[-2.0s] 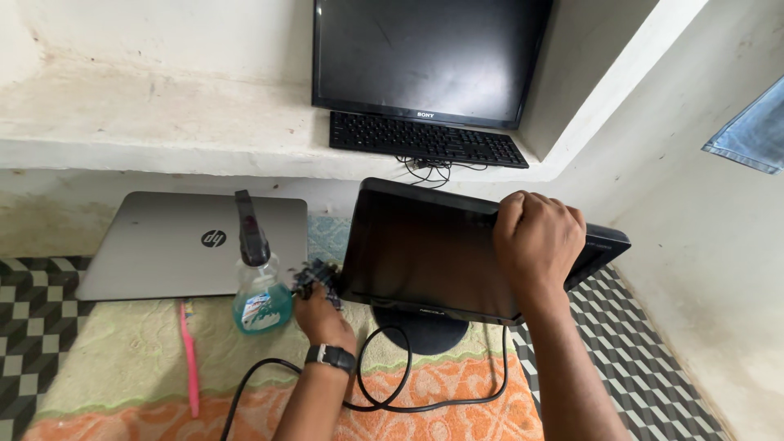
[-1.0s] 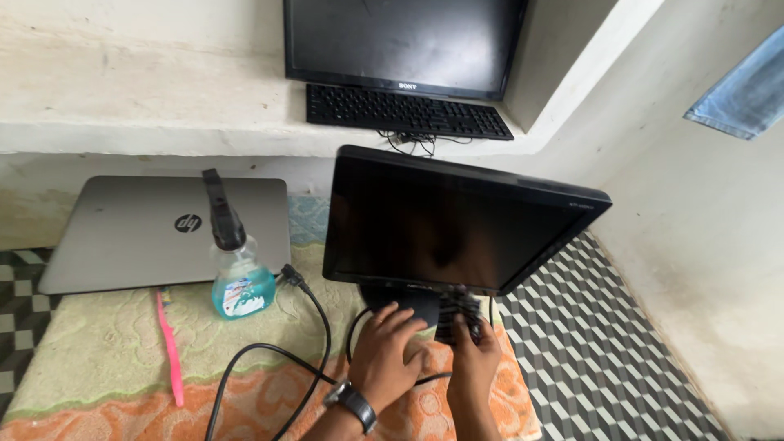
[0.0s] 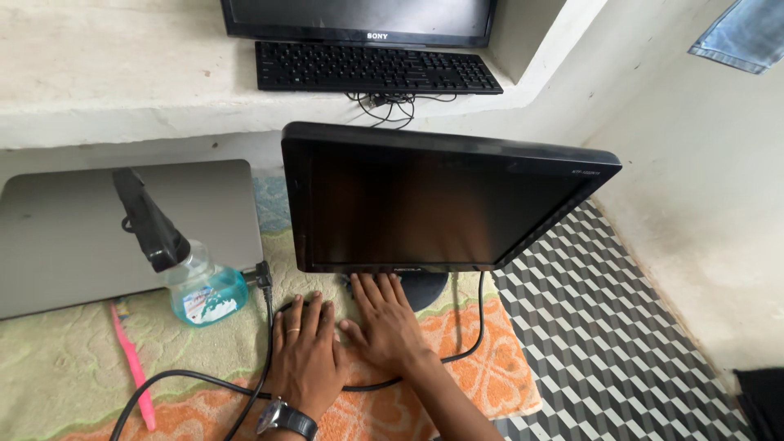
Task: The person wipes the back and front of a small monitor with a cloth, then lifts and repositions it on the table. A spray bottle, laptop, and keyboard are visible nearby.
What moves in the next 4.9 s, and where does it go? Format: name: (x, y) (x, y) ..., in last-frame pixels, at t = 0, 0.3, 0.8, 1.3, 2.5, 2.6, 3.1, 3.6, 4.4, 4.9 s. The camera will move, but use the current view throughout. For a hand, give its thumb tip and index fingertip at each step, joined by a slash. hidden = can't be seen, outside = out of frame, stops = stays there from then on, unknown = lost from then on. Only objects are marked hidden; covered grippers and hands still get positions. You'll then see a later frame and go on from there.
dark checkered cloth: (355, 282) hidden hidden hidden (419, 287) (408, 285) (405, 285) hidden hidden (391, 283)
right hand: (343, 317)/(360, 273) (339, 304)/(353, 270) (333, 292)/(340, 269) (335, 291)/(343, 278) (387, 309)/(387, 276) (399, 304)/(408, 283) (405, 300)/(406, 292) (424, 281)/(423, 282) (420, 274)/(427, 258) (381, 294)/(405, 271)

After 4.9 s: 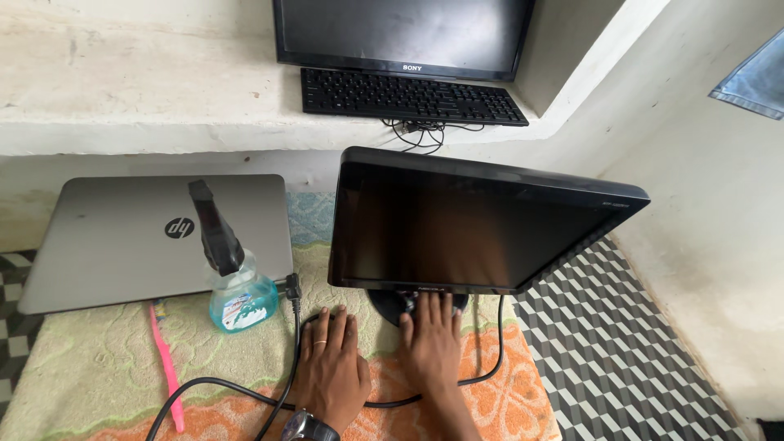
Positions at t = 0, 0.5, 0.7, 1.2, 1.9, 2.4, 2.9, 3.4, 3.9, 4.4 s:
dark checkered cloth: (414, 300) hidden hidden hidden (362, 297) (389, 306) (438, 301) (384, 302) (408, 303) hidden
right hand: (404, 310)/(427, 289) (352, 296)/(356, 287) (347, 286)/(348, 272) (356, 302)/(363, 289) (384, 307)/(369, 291) (415, 324)/(399, 306) (436, 314)/(440, 296) (393, 320)/(381, 297) (423, 330)/(409, 296) (417, 293)/(442, 276)

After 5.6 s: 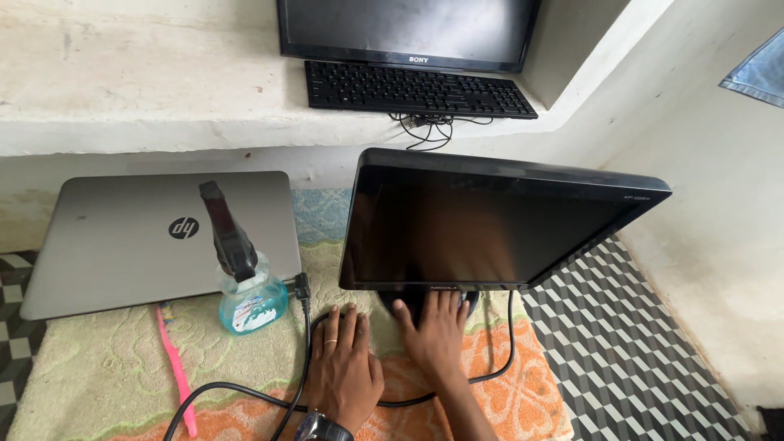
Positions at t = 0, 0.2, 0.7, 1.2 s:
dark checkered cloth: (458, 298) (439, 296) stops
right hand: (398, 302)/(439, 281) (386, 310)/(418, 287) (390, 320)/(407, 287) (419, 322)/(434, 290)

